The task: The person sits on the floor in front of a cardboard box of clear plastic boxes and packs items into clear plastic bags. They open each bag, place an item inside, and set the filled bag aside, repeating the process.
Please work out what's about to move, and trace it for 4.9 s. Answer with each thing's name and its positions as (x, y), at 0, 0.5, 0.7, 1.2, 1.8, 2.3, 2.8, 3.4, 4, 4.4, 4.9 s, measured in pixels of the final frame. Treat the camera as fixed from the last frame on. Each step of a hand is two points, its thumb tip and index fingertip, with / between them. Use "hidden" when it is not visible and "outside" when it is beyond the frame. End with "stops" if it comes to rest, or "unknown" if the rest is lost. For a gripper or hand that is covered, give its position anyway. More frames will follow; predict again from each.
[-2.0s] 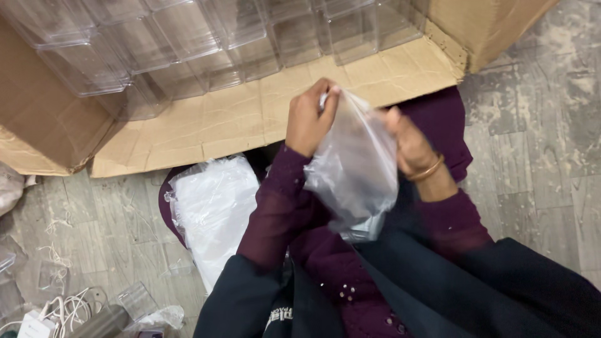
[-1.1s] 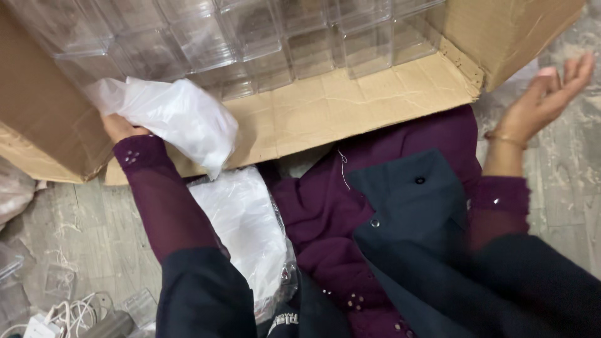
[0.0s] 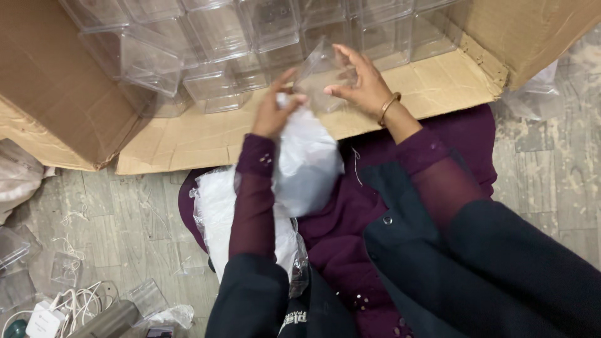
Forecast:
bundle of clear plastic bags: (306, 161) (278, 155) (294, 155) (255, 146) (295, 151) (211, 138) (286, 157) (302, 148) (327, 140) (327, 139) (320, 154)
clear plastic box: (324, 75) (326, 63) (328, 62) (327, 66) (323, 80) (329, 76) (325, 81) (333, 78) stops
clear plastic box: (214, 88) (214, 88) (214, 88) (215, 88) (281, 75) (284, 81) stops
left hand: (297, 95)/(281, 67) (250, 94)/(247, 83) (255, 94)/(253, 82) (211, 97)/(191, 79) (257, 83)/(236, 65) (169, 89)/(131, 81) (233, 105)/(229, 109) (247, 93)/(250, 87) (282, 84)/(296, 82) (298, 88)/(302, 86) (300, 81)/(295, 91)
right hand: (327, 94)/(337, 41) (345, 71)/(344, 35) (350, 71)/(350, 33) (336, 75)/(354, 23) (341, 61)/(351, 26) (342, 77)/(349, 39) (338, 77)/(348, 27) (342, 58)/(357, 22) (327, 101)/(326, 95) (334, 87)/(333, 85) (375, 59)/(372, 68)

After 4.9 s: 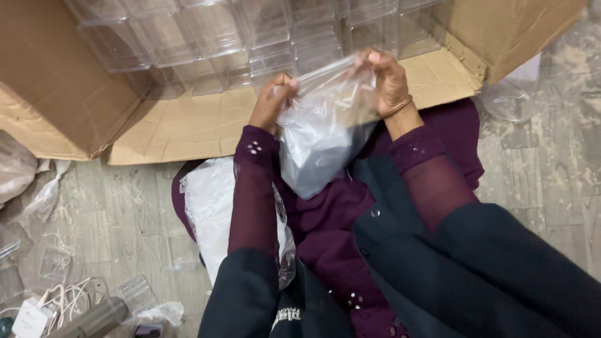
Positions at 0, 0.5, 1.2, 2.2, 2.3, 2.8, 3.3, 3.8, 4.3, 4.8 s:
bundle of clear plastic bags: (313, 152) (320, 147) (329, 185) (333, 173) (332, 172) (336, 170) (332, 183) (306, 152) (337, 199) (343, 186)
clear plastic zip bag: (333, 105) (334, 107) (370, 156) (509, 80) (525, 63) hidden hidden hidden hidden hidden
clear plastic zip bag: hidden hidden hidden hidden hidden hidden (337, 160) (298, 111) (360, 152) (401, 155)
left hand: (294, 80)/(289, 89) (299, 78)/(300, 68) (325, 102)/(325, 117) (332, 106)/(342, 104) (324, 103)/(337, 104) (329, 108)/(342, 108) (317, 115)/(320, 125) (252, 79)/(250, 77) (321, 121)/(322, 120) (363, 91)/(365, 91)
right hand: (365, 58)/(362, 67) (367, 65)/(356, 53) (388, 108)/(373, 105) (546, 74)/(532, 80) (562, 44)/(546, 46) (352, 124)/(356, 110) (353, 116)/(347, 120) (307, 60)/(296, 50) (377, 116)/(376, 111) (438, 134)/(422, 133)

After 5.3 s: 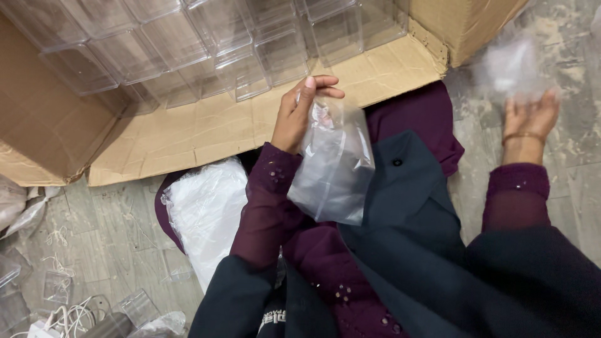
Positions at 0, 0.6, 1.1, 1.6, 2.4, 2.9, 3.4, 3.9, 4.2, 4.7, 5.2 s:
bundle of clear plastic bags: (332, 164) (329, 169) (309, 178) (298, 147) (318, 182) (330, 175) (331, 170) (334, 163) (335, 168) (313, 187) (282, 156)
clear plastic zip bag: (509, 68) (536, 45) (536, 45) (536, 45) (536, 45) (536, 45) hidden hidden hidden hidden hidden
clear plastic zip bag: hidden hidden (318, 151) (303, 80) (361, 133) (407, 146) (537, 30) (527, 40) stops
clear plastic zip bag: hidden hidden hidden hidden hidden hidden hidden hidden hidden (318, 164) (274, 105)
left hand: (310, 78)/(335, 81) (318, 100)/(325, 92) (271, 96)/(277, 112) (265, 65)/(260, 53) (314, 102)/(315, 102) (344, 107)/(344, 98) (320, 114)/(333, 112) (319, 102)/(334, 102) (332, 121)/(334, 113) (279, 115)/(293, 127) (233, 86)/(229, 87)
right hand: (552, 82)/(556, 76) (345, 111)/(343, 107) (357, 93)/(353, 105) (314, 40)/(298, 22) (373, 105)/(372, 101) (448, 133)/(421, 124) (572, 46)/(557, 38) (363, 120)/(363, 101) (350, 119)/(349, 113) (343, 111)/(340, 124) (275, 61)/(269, 59)

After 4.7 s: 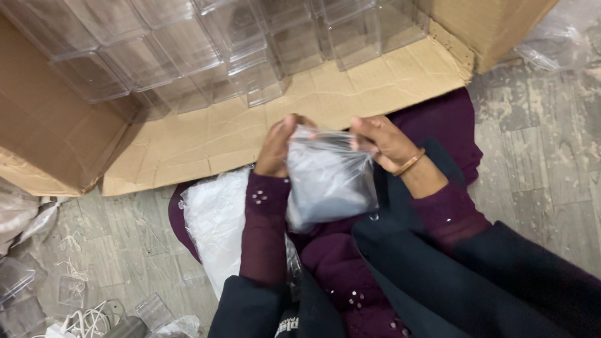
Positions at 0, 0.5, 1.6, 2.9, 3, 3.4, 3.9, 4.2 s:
bundle of clear plastic bags: (327, 192) (292, 158) (331, 201) (349, 135) (346, 135) (319, 149) stops
clear plastic zip bag: (333, 171) (285, 109) (363, 203) (549, 66) stops
clear plastic box: hidden hidden hidden (349, 43) (347, 42) (307, 66) (292, 70) (291, 72)
clear plastic box: hidden hidden hidden (398, 25) (396, 25) (351, 47) (333, 55) (332, 56)
left hand: (292, 120)/(305, 131) (242, 88)/(238, 89) (360, 107)/(356, 106) (340, 69)/(334, 54) (336, 71)/(331, 60) (297, 89)/(286, 72) (280, 93)/(271, 79) (277, 96)/(270, 80)
right hand: (357, 115)/(354, 128) (285, 62)/(279, 61) (384, 150)/(360, 149) (397, 17)/outside (395, 22)/outside (361, 40)/(371, 16) (342, 49)/(353, 31) (346, 46)/(355, 24)

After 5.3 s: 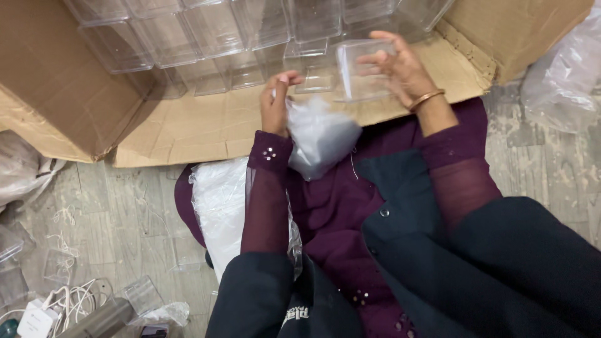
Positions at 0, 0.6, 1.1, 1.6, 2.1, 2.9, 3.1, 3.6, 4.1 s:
bundle of clear plastic bags: (321, 138) (326, 160) (318, 162) (319, 167) (320, 168) (328, 135) (324, 132) (316, 135) (316, 149)
clear plastic box: (310, 68) (311, 74) (303, 74) (302, 78) (305, 76) (318, 69) (306, 65) (322, 59) (317, 65)
clear plastic box: (364, 70) (329, 87) (337, 79) (334, 84) (331, 84) (364, 60) (365, 59) (370, 47) (370, 47)
left hand: (284, 77)/(292, 71) (295, 83)/(303, 63) (286, 79)/(319, 75) (291, 81)/(323, 80) (299, 81)/(308, 77) (308, 82)/(292, 62) (298, 83)/(280, 66) (289, 93)/(286, 80) (305, 100)/(297, 74)
right hand: (379, 56)/(373, 35) (324, 117)/(336, 53) (329, 118)/(333, 38) (327, 122)/(326, 46) (329, 117)/(340, 43) (339, 83)/(389, 28) (340, 84)/(390, 28) (317, 83)/(357, 30) (390, 35)/(400, 5)

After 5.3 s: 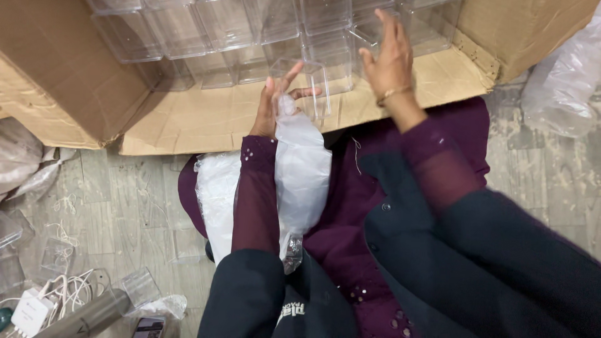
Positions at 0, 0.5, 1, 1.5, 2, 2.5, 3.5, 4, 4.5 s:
bundle of clear plastic bags: (302, 169) (304, 172) (306, 177) (307, 179) (306, 182) (306, 169) (319, 186) (331, 166) (334, 186)
clear plastic zip bag: hidden hidden hidden hidden hidden hidden (342, 150) (356, 104) (366, 111)
clear plastic box: (300, 92) (300, 95) (311, 93) (306, 99) (309, 100) hidden hidden hidden hidden
clear plastic box: (371, 39) (338, 96) (343, 93) (336, 97) (336, 98) (341, 78) (341, 78) hidden hidden
left hand: (267, 78)/(301, 65) (275, 83)/(304, 80) (293, 90)/(314, 82) (296, 90)/(316, 84) (296, 89)/(315, 79) (292, 90)/(308, 91) (311, 100)/(304, 108) (316, 84)/(320, 75) (333, 101)/(331, 97)
right hand: (367, 47)/(375, 20) (335, 112)/(337, 85) (335, 127)/(329, 50) (336, 135)/(321, 61) (328, 133)/(324, 59) (340, 83)/(362, 48) (396, 89)/(387, 92) (378, 62)/(374, 57) (388, 107)/(371, 93)

